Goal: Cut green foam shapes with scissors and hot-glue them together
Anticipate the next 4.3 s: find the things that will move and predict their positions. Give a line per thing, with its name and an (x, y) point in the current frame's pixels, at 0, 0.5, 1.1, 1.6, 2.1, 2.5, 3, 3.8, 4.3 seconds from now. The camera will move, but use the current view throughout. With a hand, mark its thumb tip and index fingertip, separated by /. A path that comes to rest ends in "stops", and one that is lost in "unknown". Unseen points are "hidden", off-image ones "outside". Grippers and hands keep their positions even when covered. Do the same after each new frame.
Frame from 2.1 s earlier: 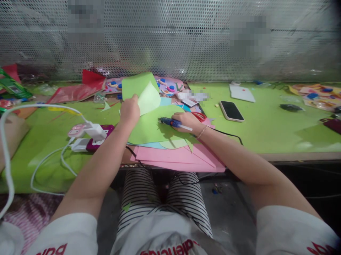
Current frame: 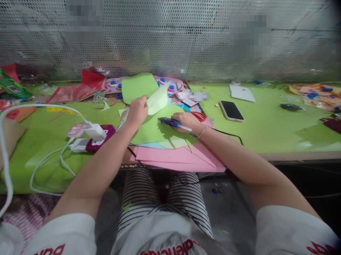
left hand: (144, 103)/(148, 98) (142, 106)/(144, 102) (145, 108)/(146, 104) (152, 111)/(151, 101) unknown

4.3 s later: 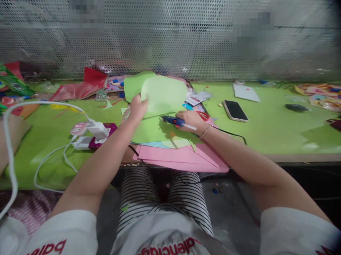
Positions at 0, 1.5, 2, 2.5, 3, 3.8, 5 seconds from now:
blue hot glue gun: (175, 121) (176, 116) (178, 111) (181, 109) stops
right hand: (177, 124)/(179, 123) (176, 120)/(179, 121) (175, 118)/(176, 117) (177, 118)/(182, 119) stops

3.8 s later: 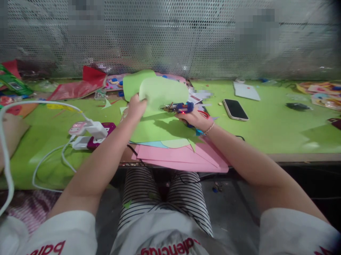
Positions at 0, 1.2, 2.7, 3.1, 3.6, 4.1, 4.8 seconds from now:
pale green rounded foam cutout: (163, 94) (164, 93) (163, 103) (163, 99) (159, 107) (159, 112) (158, 117)
blue hot glue gun: (181, 108) (181, 108) hidden (174, 123) (176, 124) (180, 123) (180, 118)
left hand: (147, 100)/(147, 95) (149, 102)/(149, 96) (146, 106)/(148, 102) (146, 108)/(147, 101) (142, 107)/(144, 100) (141, 115)/(142, 107) (139, 117)/(140, 108)

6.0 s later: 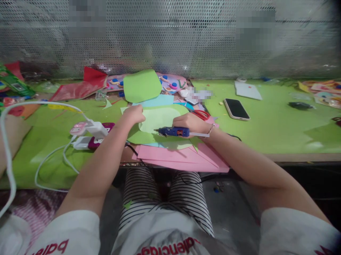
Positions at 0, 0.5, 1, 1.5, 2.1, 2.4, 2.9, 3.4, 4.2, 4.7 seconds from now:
pale green rounded foam cutout: (159, 120) (164, 109) (163, 84) (153, 77) (161, 74) (161, 81) (159, 84) (158, 82) (159, 84) (160, 84)
blue hot glue gun: (175, 132) (172, 133) (170, 122) (169, 121) (173, 119) (176, 117) (177, 113) (177, 116) (176, 115) (175, 117)
left hand: (141, 120)/(142, 113) (144, 109)/(148, 103) (142, 100)/(144, 91) (144, 97)/(144, 93) (145, 101)/(144, 93) (145, 101)/(144, 93) (143, 101)/(142, 91) stops
right hand: (175, 133)/(180, 132) (174, 133)/(178, 133) (168, 128)/(173, 125) (168, 127)/(172, 125) (174, 124)/(178, 123) (177, 120)/(181, 120) (176, 117)/(180, 117) (178, 119)/(181, 119) (178, 118)/(178, 117) (175, 120)/(182, 120)

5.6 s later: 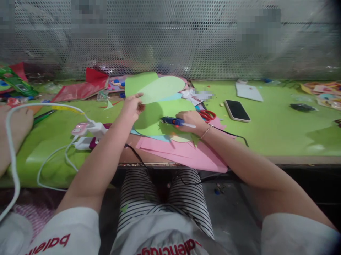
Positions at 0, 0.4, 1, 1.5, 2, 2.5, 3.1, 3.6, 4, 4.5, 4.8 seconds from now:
pale green rounded foam cutout: (161, 89) (162, 89) (161, 90) (161, 90) (164, 96) (164, 95) (163, 94) (163, 93) (163, 92) (154, 93) (158, 93)
blue hot glue gun: (174, 121) (175, 118) (174, 123) (175, 120) (174, 123) (176, 119) (176, 118) (177, 118) (177, 114) (176, 118) (176, 119)

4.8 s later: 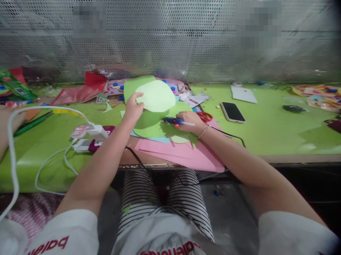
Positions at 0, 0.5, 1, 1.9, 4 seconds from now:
pale green rounded foam cutout: (156, 96) (156, 95) (152, 93) (140, 92) (158, 93)
left hand: (143, 107)/(144, 95) (145, 106)/(143, 94) (142, 105)/(138, 91) (133, 95)/(127, 87) (142, 105)/(140, 92)

